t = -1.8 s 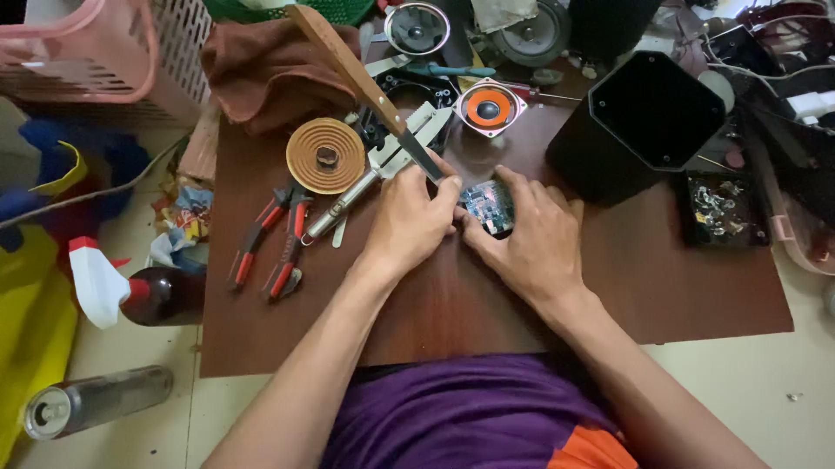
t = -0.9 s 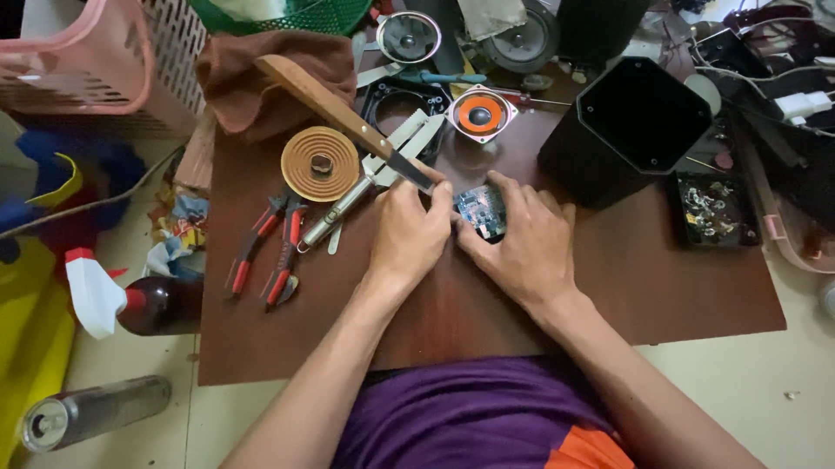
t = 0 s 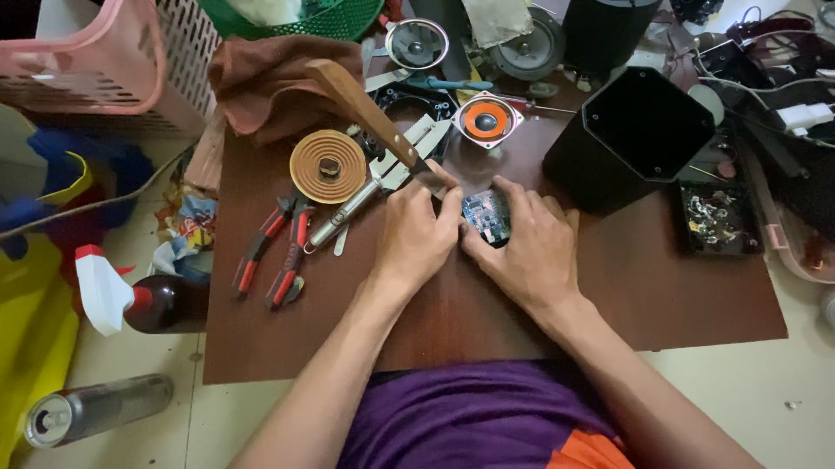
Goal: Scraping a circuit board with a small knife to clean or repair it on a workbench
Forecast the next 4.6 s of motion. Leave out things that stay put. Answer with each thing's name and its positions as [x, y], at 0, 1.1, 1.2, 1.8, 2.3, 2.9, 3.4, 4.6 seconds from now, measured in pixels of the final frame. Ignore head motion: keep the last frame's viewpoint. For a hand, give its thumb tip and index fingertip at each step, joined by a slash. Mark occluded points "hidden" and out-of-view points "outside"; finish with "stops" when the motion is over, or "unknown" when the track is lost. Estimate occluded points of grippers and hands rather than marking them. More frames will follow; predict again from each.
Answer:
small knife with wooden handle: [388, 134] [358, 145] [345, 159] [327, 164] [332, 169] [382, 226] [426, 274] [437, 213]
small blue circuit board: [487, 216] [489, 213] [495, 215] [481, 203] [480, 213] [478, 206] [490, 200] [492, 198]
left hand: [457, 189]/[456, 185] [451, 190]/[451, 187] [444, 189]/[443, 187] [433, 180]/[430, 175] [444, 182]/[443, 178] [457, 197]/[460, 184] [414, 229]/[457, 199] [448, 204]/[445, 200]
right hand: [459, 229]/[493, 175] [476, 231]/[509, 163] [493, 244]/[514, 164] [467, 242]/[512, 199] [470, 242]/[475, 175] [460, 221]/[485, 176] [476, 218]/[498, 169] [472, 215]/[498, 168]

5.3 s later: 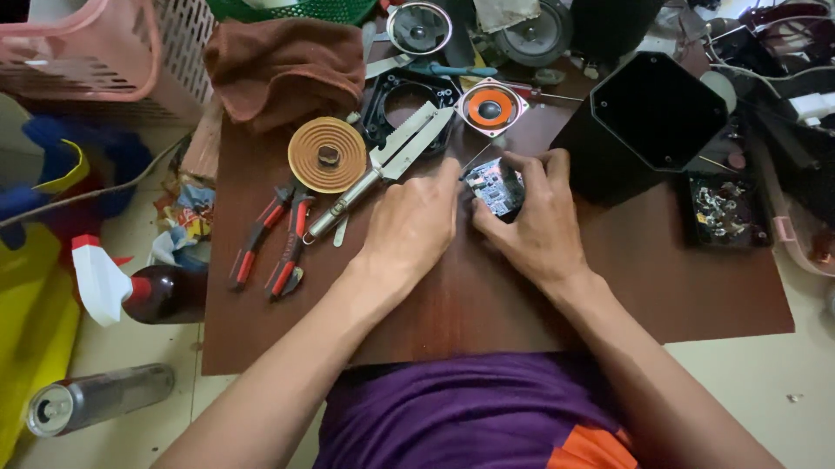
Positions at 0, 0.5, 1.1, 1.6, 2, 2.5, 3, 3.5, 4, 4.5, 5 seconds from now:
small knife with wooden handle: [437, 202] [438, 204] [439, 200] [434, 199] [431, 204] [436, 201] [437, 202] [436, 200] [434, 202] [418, 203] [410, 219]
left hand: [454, 190]/[452, 185] [453, 190]/[449, 186] [455, 185]/[451, 185] [456, 185]/[451, 185] [459, 187]/[453, 186] [458, 187]/[452, 185] [456, 185]/[453, 185] [455, 178]/[457, 182] [458, 184]/[453, 184] [440, 184]/[441, 182] [450, 204]/[448, 201]

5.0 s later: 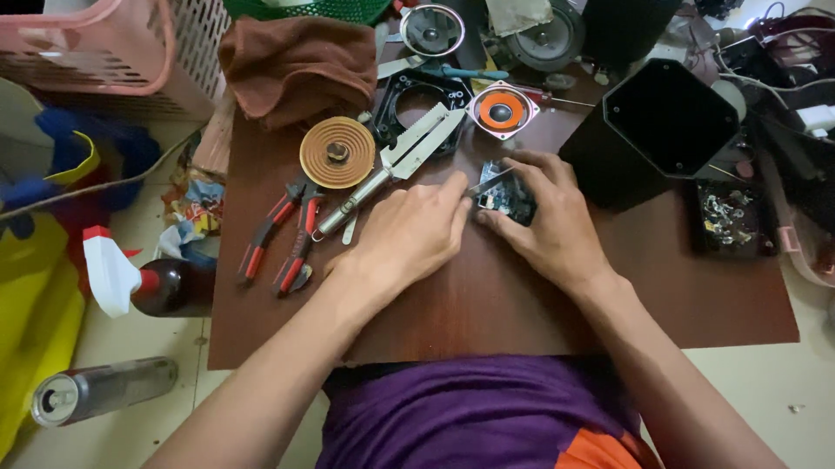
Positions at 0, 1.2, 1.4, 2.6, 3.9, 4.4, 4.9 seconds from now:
small knife with wooden handle: [420, 219] [431, 209] [431, 206] [422, 209] [403, 205] [395, 219] [380, 192]
left hand: [461, 205]/[458, 202] [499, 202]/[469, 204] [499, 203]/[467, 195] [468, 176]/[442, 183] [446, 192]/[442, 189] [422, 207]/[438, 186] [441, 187]/[451, 185]
right hand: [484, 216]/[502, 159] [504, 210]/[534, 135] [505, 211]/[535, 133] [490, 206]/[500, 178] [487, 212]/[505, 153] [512, 194]/[522, 134] [515, 189]/[523, 128]

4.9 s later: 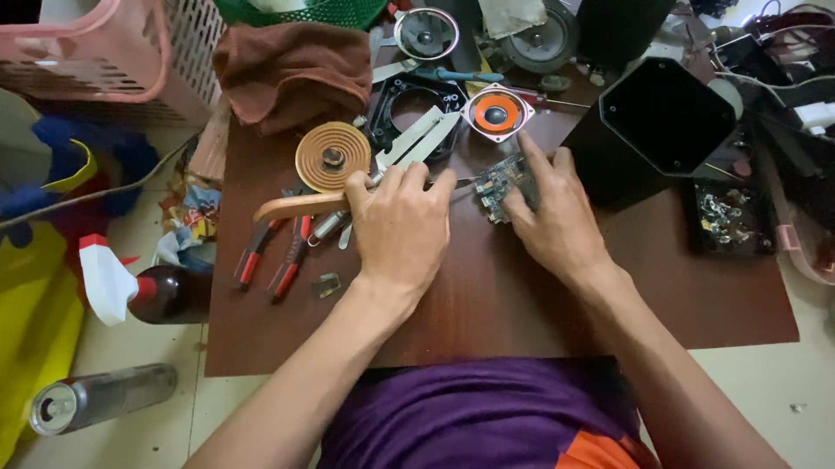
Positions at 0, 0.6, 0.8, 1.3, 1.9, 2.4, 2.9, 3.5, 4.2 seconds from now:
left hand: [436, 191]/[446, 189] [443, 190]/[449, 189] [447, 194]/[452, 196] [457, 184]/[450, 189] [451, 187]/[454, 192] [449, 179]/[451, 185] [450, 186]/[457, 187] [457, 180]/[456, 187] [457, 184]/[450, 188]

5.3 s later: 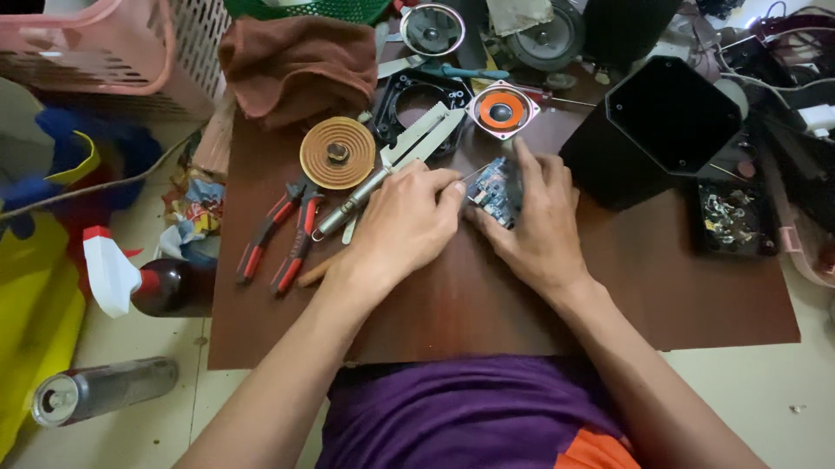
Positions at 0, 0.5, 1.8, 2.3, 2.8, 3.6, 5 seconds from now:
small knife with wooden handle: [395, 223] [395, 218] [392, 217] [397, 217] [414, 229] [447, 221] [417, 198]
small blue circuit board: [494, 191] [500, 191] [502, 193] [504, 192] [509, 189] [498, 220] [498, 208]
left hand: [455, 184]/[464, 185] [444, 204]/[456, 188] [453, 202]/[453, 203] [462, 203]/[465, 206] [437, 193]/[439, 172] [479, 201]/[470, 202] [477, 189]/[480, 181]
right hand: [474, 220]/[517, 138] [481, 224]/[508, 141] [487, 217]/[502, 163] [489, 218]/[504, 174] [474, 217]/[517, 162] [499, 220]/[516, 208] [484, 236]/[511, 194]

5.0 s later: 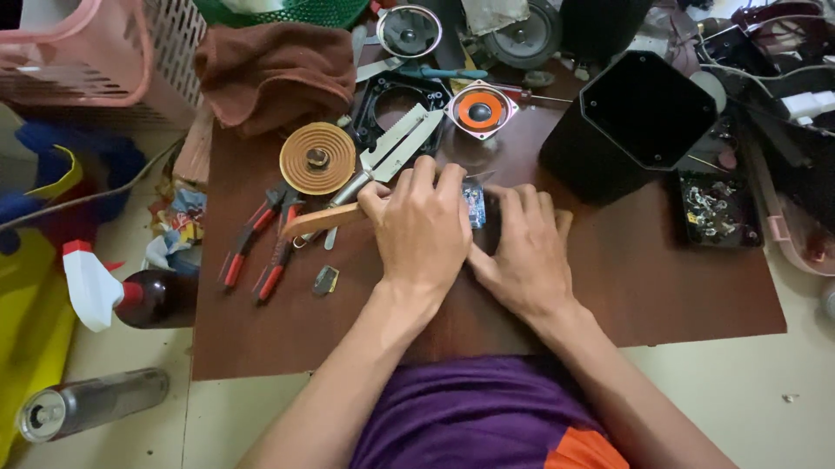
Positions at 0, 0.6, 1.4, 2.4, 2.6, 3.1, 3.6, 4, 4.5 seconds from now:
small knife with wooden handle: [395, 202] [399, 202] [397, 183] [398, 188] [396, 182] [392, 183] stops
right hand: [465, 238]/[490, 194] [459, 235]/[481, 193] [466, 226]/[471, 211] [468, 231]/[467, 213] [463, 230]/[467, 213] [466, 228]/[468, 214] [462, 235]/[466, 217] stops

